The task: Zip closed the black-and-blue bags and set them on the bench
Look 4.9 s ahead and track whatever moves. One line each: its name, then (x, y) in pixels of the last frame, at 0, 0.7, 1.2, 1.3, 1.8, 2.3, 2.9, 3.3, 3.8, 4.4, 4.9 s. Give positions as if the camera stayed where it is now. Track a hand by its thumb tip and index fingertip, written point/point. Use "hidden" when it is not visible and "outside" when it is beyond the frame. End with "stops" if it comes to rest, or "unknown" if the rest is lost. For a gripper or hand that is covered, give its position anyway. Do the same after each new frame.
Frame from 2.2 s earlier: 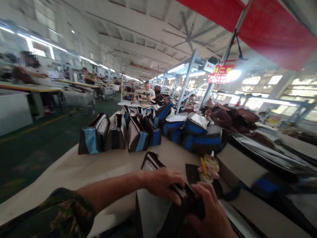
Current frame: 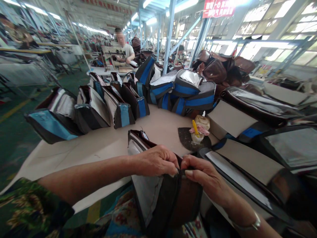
black bag with blue and brown stripes: (162, 186) (162, 188) (161, 190) (161, 191) (174, 200) (175, 192) (135, 212) (141, 209) (145, 206) (145, 207) (143, 216)
left hand: (175, 176)/(175, 177) (174, 177)/(174, 180) (181, 175)/(169, 181) (183, 179)/(170, 182) (189, 195)/(179, 197) (174, 171)/(162, 173) (154, 209)/(146, 195) (153, 197)/(153, 197) (158, 189)/(154, 193) (160, 196)/(140, 201) (157, 205)/(149, 212)
right hand: (185, 173)/(186, 177) (181, 175)/(184, 179) (189, 184)/(178, 185) (189, 186)/(180, 187) (193, 186)/(195, 198) (198, 159)/(188, 167) (158, 185)/(167, 188) (158, 197)/(165, 187) (165, 183)/(166, 189) (172, 199)/(156, 193) (166, 194)/(169, 201)

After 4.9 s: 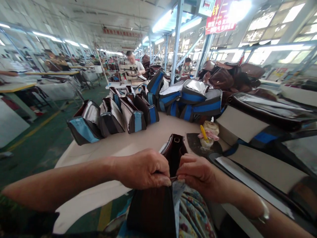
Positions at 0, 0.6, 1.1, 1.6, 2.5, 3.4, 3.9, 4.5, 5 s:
black bag with blue and brown stripes: (161, 193) (157, 191) (156, 181) (144, 159) (147, 174) (155, 175) (153, 177) (149, 185) (150, 190)
left hand: (172, 185)/(165, 190) (164, 179)/(152, 183) (154, 159)/(145, 159) (168, 161)/(164, 150) (170, 175)/(171, 162) (176, 163)/(176, 164) (168, 159)/(169, 164) (173, 175)/(165, 176) (167, 197)/(160, 178)
right hand: (178, 178)/(181, 187) (171, 180)/(184, 191) (180, 178)/(180, 162) (160, 160)/(162, 158) (172, 166)/(180, 164) (178, 161)/(184, 164) (178, 161)/(176, 163) (184, 181)/(173, 178) (170, 175)/(176, 185)

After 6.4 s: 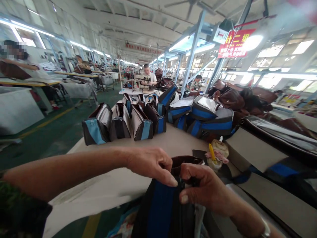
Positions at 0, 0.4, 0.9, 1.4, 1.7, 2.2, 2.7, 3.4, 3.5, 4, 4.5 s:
black bag with blue and brown stripes: (169, 202) (171, 199) (171, 199) (170, 202) (171, 204) (171, 208) (172, 208) (172, 211) (173, 212) (176, 219) (178, 217)
left hand: (173, 191)/(167, 181) (188, 201)/(180, 189) (186, 201)/(181, 190) (178, 190)/(178, 190) (179, 189)/(177, 190) (180, 192)/(178, 193) (178, 189)/(178, 193) (185, 177)/(171, 189) (184, 185)/(169, 188) (183, 193)/(177, 198) (184, 192)/(166, 188)
right hand: (176, 203)/(191, 190) (182, 205)/(191, 191) (185, 180)/(187, 190) (186, 179)/(186, 190) (183, 188)/(185, 190) (186, 190)/(186, 194) (189, 185)/(187, 195) (192, 193)/(187, 198) (193, 195)/(186, 200) (190, 195)/(192, 207) (191, 197)/(199, 211)

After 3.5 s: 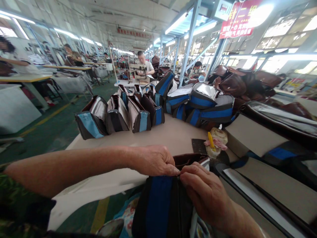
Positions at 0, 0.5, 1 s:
black bag with blue and brown stripes: (167, 200) (171, 206) (173, 204)
left hand: (180, 173)/(164, 177) (179, 181)/(173, 186) (179, 180)/(161, 177)
right hand: (189, 182)/(181, 188) (185, 182)/(188, 194) (187, 184)/(194, 197)

